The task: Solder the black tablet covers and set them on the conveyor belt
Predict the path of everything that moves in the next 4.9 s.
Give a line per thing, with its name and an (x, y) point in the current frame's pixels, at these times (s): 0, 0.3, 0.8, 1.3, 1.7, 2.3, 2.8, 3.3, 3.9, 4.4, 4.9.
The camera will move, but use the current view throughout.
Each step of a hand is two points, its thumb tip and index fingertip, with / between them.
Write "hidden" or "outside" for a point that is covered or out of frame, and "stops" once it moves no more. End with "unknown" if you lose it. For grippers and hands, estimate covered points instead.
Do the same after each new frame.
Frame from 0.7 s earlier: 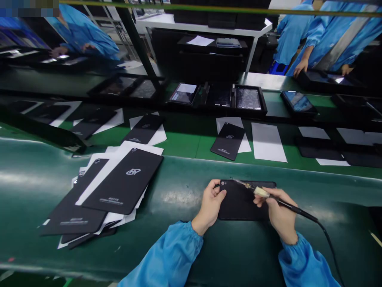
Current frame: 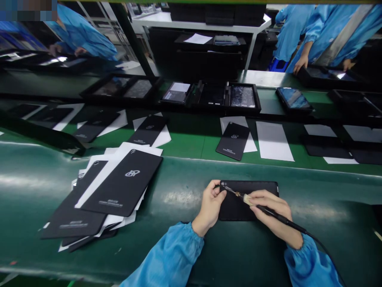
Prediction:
soldering iron: (249, 200) (251, 199) (250, 193) (251, 195) (249, 195) (250, 202) (245, 205) (274, 194) outside outside (317, 177)
black tablet cover: (248, 201) (248, 201) (248, 202) (249, 202) (249, 202) (249, 200) (249, 199) (250, 197) (305, 152) (338, 157) (338, 157)
black tablet cover: (233, 141) (233, 141) (233, 141) (233, 141) (233, 141) (233, 141) (233, 141) (233, 141) (233, 141) (298, 134) (269, 158)
left hand: (230, 191)/(224, 186) (231, 191)/(225, 187) (231, 192)/(225, 187) (231, 191)/(225, 187) (231, 192)/(225, 187) (230, 191)/(223, 186) (230, 191)/(223, 186) (230, 189)/(223, 184) (279, 140)/(274, 140) (279, 155)/(271, 137) (250, 160)/(244, 147)
right hand: (253, 207)/(248, 205) (255, 205)/(250, 204) (255, 200)/(249, 197) (255, 200)/(251, 197) (253, 199)/(248, 196) (254, 204)/(251, 202) (250, 210)/(247, 207) (276, 200)/(277, 193) outside outside (307, 185)/(299, 175)

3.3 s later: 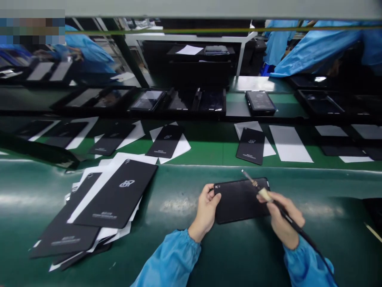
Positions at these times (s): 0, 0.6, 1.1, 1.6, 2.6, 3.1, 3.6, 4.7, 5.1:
soldering iron: (264, 195) (368, 186) (378, 188) (305, 176) (274, 181) (257, 184) (248, 200) (238, 201) (237, 196)
black tablet cover: (242, 200) (300, 152) (333, 156) stops
black tablet cover: (251, 146) (251, 146) (258, 139) (239, 159) (234, 207) (238, 204) stops
left hand: (222, 194)/(216, 189) (267, 142)/(263, 142) (270, 156)/(262, 140) (239, 164)/(234, 152) (221, 203)/(218, 194) (217, 197)/(213, 190) (220, 195)/(215, 191) stops
right hand: (267, 201)/(267, 195) outside/(379, 189) outside (296, 184)/(288, 175) unknown

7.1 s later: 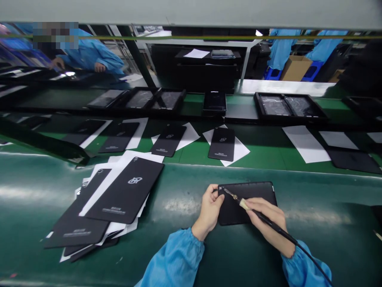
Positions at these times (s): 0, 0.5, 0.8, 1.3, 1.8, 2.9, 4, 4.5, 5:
soldering iron: (245, 204) (252, 209) (277, 197) (312, 188) outside (269, 178) (286, 175) (273, 190) (252, 203)
black tablet cover: (247, 203) (251, 203) (258, 201) (279, 195) (336, 154) stops
black tablet cover: (222, 143) (222, 143) (222, 143) (222, 143) (222, 143) (258, 188) (256, 218) (252, 207) (248, 201)
left hand: (228, 195)/(222, 190) (229, 194)/(222, 190) (229, 194)/(223, 190) (237, 192)/(229, 187) (279, 141)/(273, 137) (231, 186)/(231, 179) (230, 192)/(226, 190) stops
right hand: (250, 213)/(244, 207) (257, 217)/(253, 211) (282, 204)/(280, 198) (320, 193)/(317, 187) outside (258, 192)/(257, 188) (273, 186)/(273, 179) (282, 194)/(277, 187) (257, 209)/(253, 206)

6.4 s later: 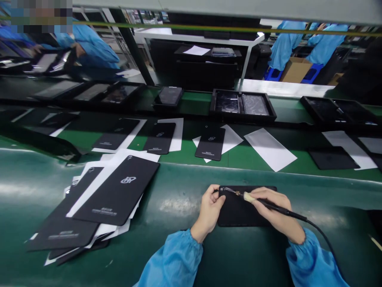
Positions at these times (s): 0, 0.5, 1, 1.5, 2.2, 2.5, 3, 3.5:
soldering iron: (249, 197) (257, 199) (249, 202) (247, 204) (248, 207) (246, 209) (244, 211) (338, 179)
black tablet cover: (247, 206) (248, 207) (248, 206) (246, 206) (247, 205) (247, 205) (248, 204) (272, 192)
left hand: (229, 196)/(223, 192) (229, 196)/(223, 192) (230, 196)/(223, 192) (228, 196)/(222, 192) (229, 195)/(222, 191) (229, 195)/(222, 191) (229, 195)/(222, 192) (243, 181)/(236, 177)
right hand: (254, 202)/(249, 200) (261, 201)/(257, 200) (254, 205)/(249, 203) (254, 207)/(250, 205) (255, 211)/(249, 210) (253, 213)/(247, 211) (252, 217)/(246, 216) (353, 187)/(347, 179)

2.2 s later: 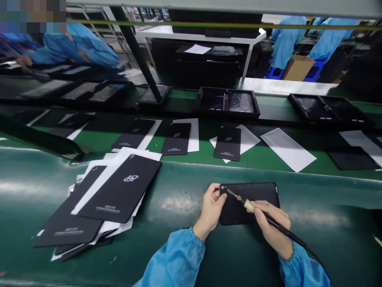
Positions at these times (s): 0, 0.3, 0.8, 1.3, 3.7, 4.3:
soldering iron: (249, 206) (247, 207) (246, 210) (341, 178) hidden (270, 196)
black tablet cover: (249, 203) (248, 203) (251, 203) (286, 190) (319, 168) (319, 168)
black tablet cover: (228, 143) (228, 143) (228, 143) (228, 143) (250, 214) (252, 205)
left hand: (230, 194)/(224, 190) (230, 194)/(223, 190) (230, 194)/(224, 190) (245, 180)/(237, 176) (234, 197)/(228, 188) (232, 194)/(225, 189)
right hand: (256, 210)/(251, 208) (254, 212)/(248, 209) (253, 216)/(248, 214) (356, 186)/(349, 178) unknown

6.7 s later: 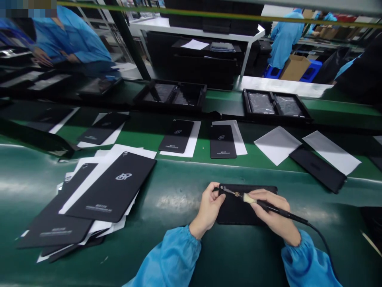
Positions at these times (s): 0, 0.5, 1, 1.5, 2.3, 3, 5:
soldering iron: (249, 199) (247, 198) (247, 204) (244, 206) (340, 168) (371, 176) hidden
black tablet cover: (318, 168) (318, 168) (318, 168) (318, 168) (341, 160) outside hidden
black tablet cover: (247, 204) (246, 204) (246, 202) (247, 202) (255, 195) (336, 148) hidden
black tablet cover: (223, 141) (223, 141) (223, 141) (223, 141) (223, 141) (285, 134) (239, 241)
left hand: (229, 195)/(222, 190) (229, 194)/(222, 190) (229, 193)/(221, 189) (229, 193)/(221, 189) (240, 185)/(229, 178) (275, 146)/(265, 134) (226, 199)/(222, 193)
right hand: (253, 203)/(250, 202) (252, 203)/(248, 200) (251, 207)/(249, 205) (249, 211)/(247, 207) (323, 173)/(322, 169) (352, 180)/(351, 176) unknown

